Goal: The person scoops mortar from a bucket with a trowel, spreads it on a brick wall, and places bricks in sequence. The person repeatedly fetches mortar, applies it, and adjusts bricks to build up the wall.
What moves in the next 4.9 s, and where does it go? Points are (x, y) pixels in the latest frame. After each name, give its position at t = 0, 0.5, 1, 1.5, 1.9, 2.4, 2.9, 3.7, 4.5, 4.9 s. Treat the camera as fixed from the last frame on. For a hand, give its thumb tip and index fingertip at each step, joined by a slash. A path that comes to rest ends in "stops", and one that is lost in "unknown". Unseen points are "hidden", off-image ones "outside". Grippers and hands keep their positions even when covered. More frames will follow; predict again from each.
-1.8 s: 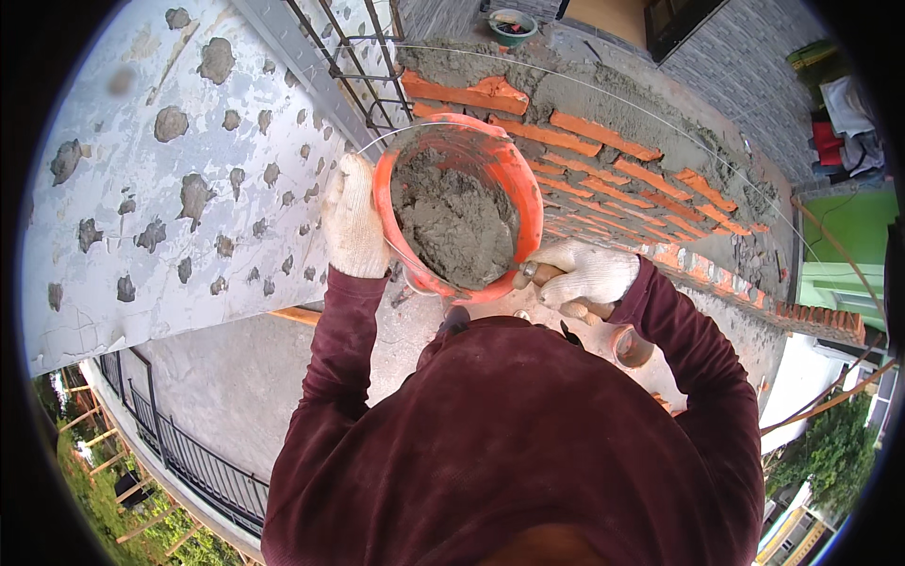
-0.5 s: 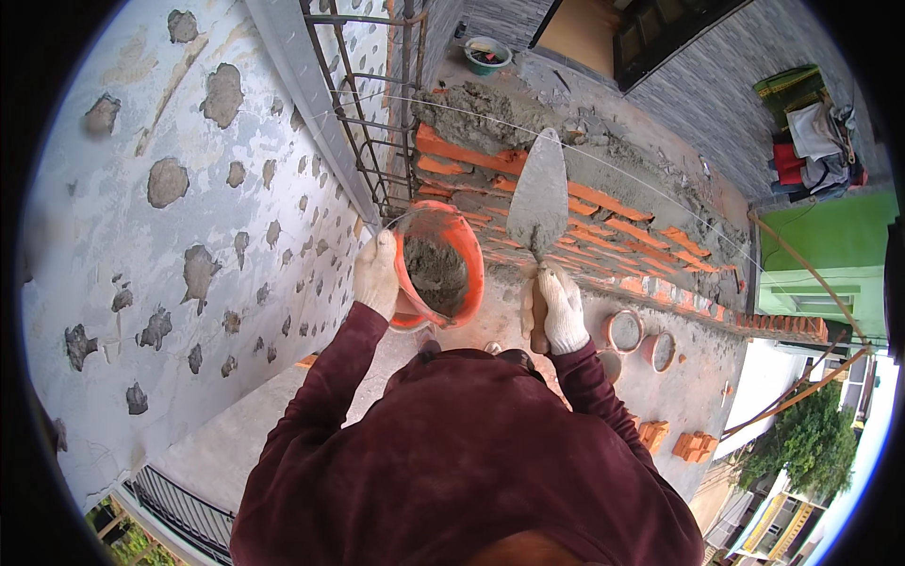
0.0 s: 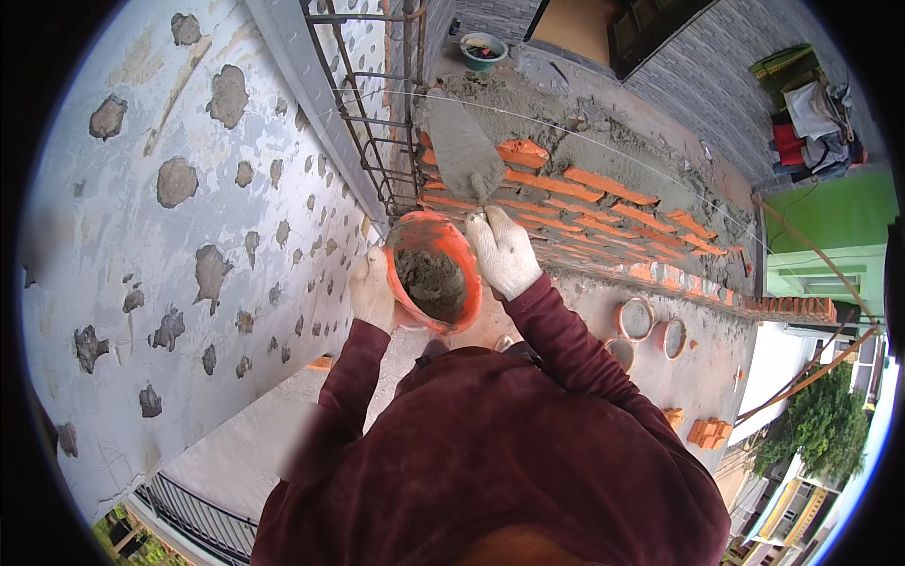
orange mortar bucket: (433, 273) (457, 255) (471, 272) (448, 257) (459, 257) (518, 293) (528, 328) (501, 326) stops
steel trowel with wooden handle: (465, 156) (573, 188) (537, 139) (504, 140) (617, 191) (677, 218) (624, 285) (607, 346) (641, 371) (624, 356)
orange clay brick: hidden hidden hidden hidden hidden hidden (444, 436) (444, 436) (482, 377) (769, 198)
left hand: (372, 248)/(388, 259) (404, 232)/(419, 235) (426, 249)/(438, 253) (403, 243)/(417, 244) (412, 246)/(425, 244) (479, 290)/(482, 284) (500, 341)/(500, 340) (463, 418)/(439, 449) (498, 433)/(491, 374) (757, 222)/(788, 171)
right hand: (479, 221)/(485, 226) (593, 251)/(586, 257) (593, 172)/(554, 197) (537, 209)/(543, 218) (633, 256)/(632, 244) (683, 266)/(683, 264) (629, 327)/(633, 316) (627, 370)/(626, 365) (637, 406)/(638, 401) (608, 383)/(610, 379)

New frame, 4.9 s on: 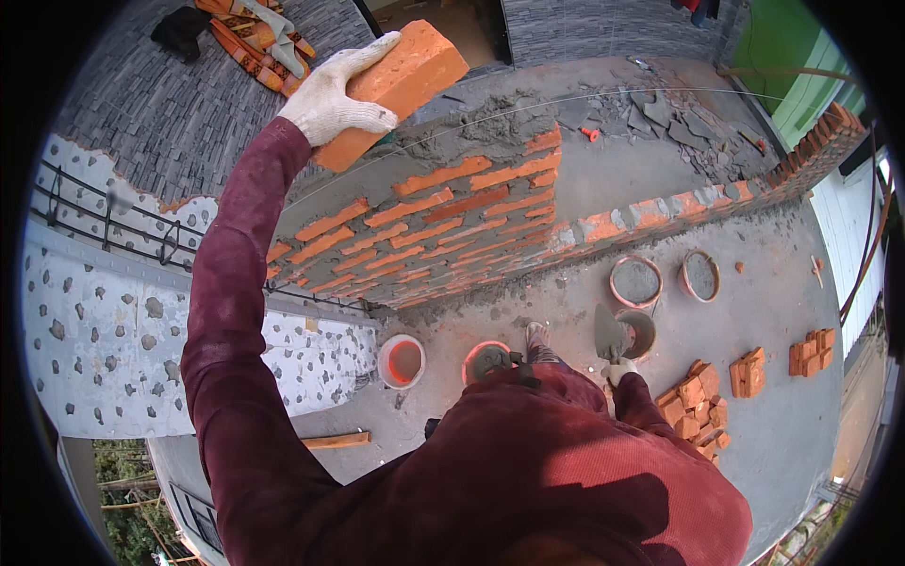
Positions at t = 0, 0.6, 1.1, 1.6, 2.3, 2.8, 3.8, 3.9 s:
steel trowel with wooden handle: (608, 335) (625, 342) (614, 331) (691, 233) (569, 46) (542, 49) (522, 67) (510, 66)
orange clay brick: (392, 91) (498, 103) (506, 108) (508, 110) (520, 110) (516, 111) (508, 118) (508, 118)
left hand: (390, 129)/(391, 41) (493, 129)/(510, 70) (499, 134)/(515, 73) (506, 115)/(510, 70) (513, 112)/(491, 74) (487, 112)/(469, 83) (478, 117)/(471, 93) (477, 117)/(470, 93)
right hand: (600, 373)/(604, 368) (614, 377)/(616, 372) (604, 367)/(609, 362) (652, 286)/(664, 273) (593, 100)/(598, 78) (546, 59)/(548, 54) (528, 105)/(538, 98) (528, 101)/(534, 94)

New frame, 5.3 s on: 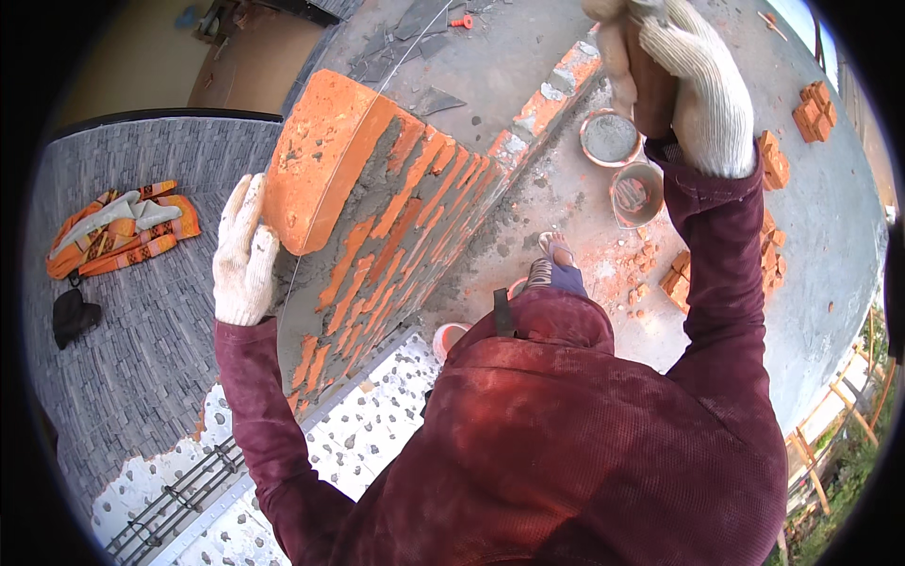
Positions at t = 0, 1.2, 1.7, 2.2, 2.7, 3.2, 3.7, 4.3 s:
steel trowel with wooden handle: (643, 28) (333, 306) (463, 162) (451, 200) (595, 138) (586, 143) (633, 87) (304, 72)
orange clay brick: (325, 158) (331, 160) (326, 164) (327, 143) (345, 197) (352, 190) (332, 165) (335, 162)
left hand: (274, 227)/(257, 181) (284, 198)/(298, 152) (288, 266)/(293, 207) (322, 174)/(292, 199) (329, 203)/(299, 228) (351, 191)/(312, 226) (375, 196)/(333, 215) (416, 183)/(349, 168)
right hand: (639, 20)/(598, 16) (358, 350)/(355, 349) (501, 182)/(500, 180) (503, 202)/(499, 191) (636, 151)/(635, 144) (631, 150)/(628, 143) (680, 46)/(669, 49) (325, 26)/(354, 31)

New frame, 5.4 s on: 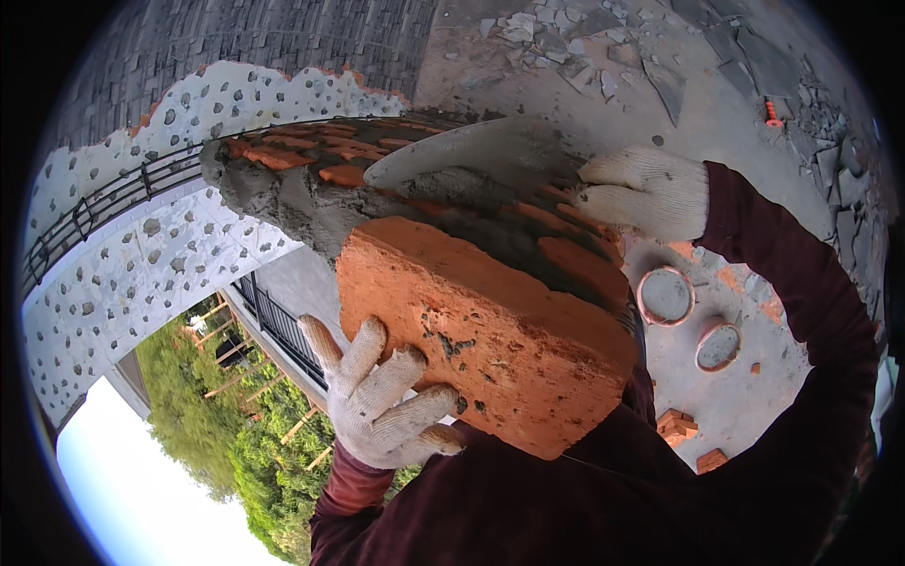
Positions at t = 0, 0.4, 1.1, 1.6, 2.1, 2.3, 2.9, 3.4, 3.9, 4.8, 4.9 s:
steel trowel with wooden handle: (481, 158) (633, 114) (544, 133) (582, 173) (646, 206) (582, 164) (660, 144) outside (560, 281) (575, 290) (572, 291)
orange clay brick: (481, 337) (487, 337) (495, 335) (489, 338) (491, 335) (500, 336) (483, 336) (480, 350) stops
left hand: (478, 451)/(445, 398) (477, 463)/(437, 396) (456, 475)/(444, 378) (482, 474)/(440, 401) (476, 478)/(437, 405) (461, 472)/(449, 380) (497, 457)/(467, 367) (471, 346)/(472, 337) (460, 348)/(459, 349) (439, 298)/(439, 326) (440, 297)/(440, 324)
right hand: (602, 230)/(583, 200) (718, 163)/(676, 187) (608, 181)/(610, 163) (582, 162)/(595, 193) (659, 163)/(669, 204) (578, 149)/(593, 183) (781, 197)/(765, 221) outside (578, 319)/(587, 314) (582, 326)/(590, 322) (579, 329)/(587, 324)

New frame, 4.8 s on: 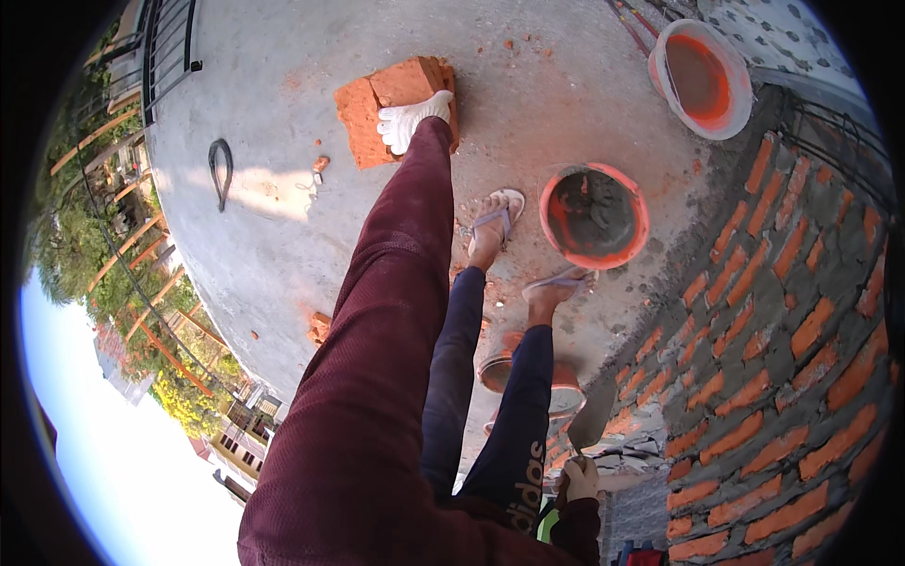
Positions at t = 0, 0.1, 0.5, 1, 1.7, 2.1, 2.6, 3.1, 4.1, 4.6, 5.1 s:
steel trowel with wooden handle: (591, 413) (591, 413) (602, 403) (757, 565) hidden hidden (482, 551) (445, 506) hidden hidden hidden
orange clay brick: (410, 88) (412, 87) (423, 87) (551, 357) hidden hidden hidden hidden hidden hidden hidden
left hand: (447, 99)/(377, 117) (451, 101)/(385, 116) (459, 108)/(389, 109) (428, 390)/(539, 357) unknown
right hand: (570, 464)/(573, 461) (567, 464)/(570, 460) (577, 452)/(578, 448) outside/(648, 565) unknown

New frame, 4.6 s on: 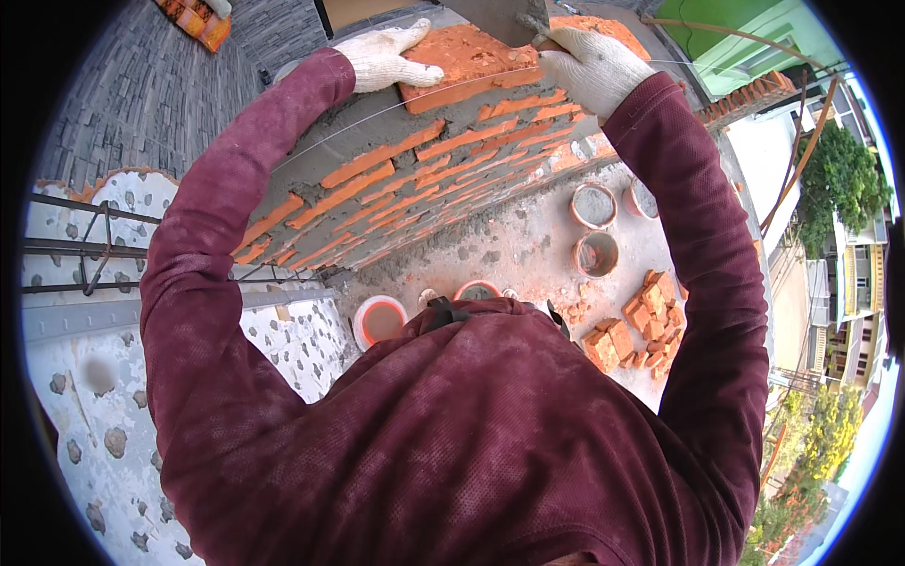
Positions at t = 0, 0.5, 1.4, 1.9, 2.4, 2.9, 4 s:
steel trowel with wooden handle: (501, 17) (511, 17) (507, 30) (505, 36) (512, 29) (520, 27) (509, 128)
left hand: (437, 77)/(420, 23) (430, 74)/(408, 36) unknown
right hand: (544, 50)/(542, 37) (514, 26)/(518, 22) (520, 47)/(525, 60) (535, 35)/(540, 51) (531, 34)/(541, 36) (551, 27)/(562, 35) (569, 196)/(572, 176)

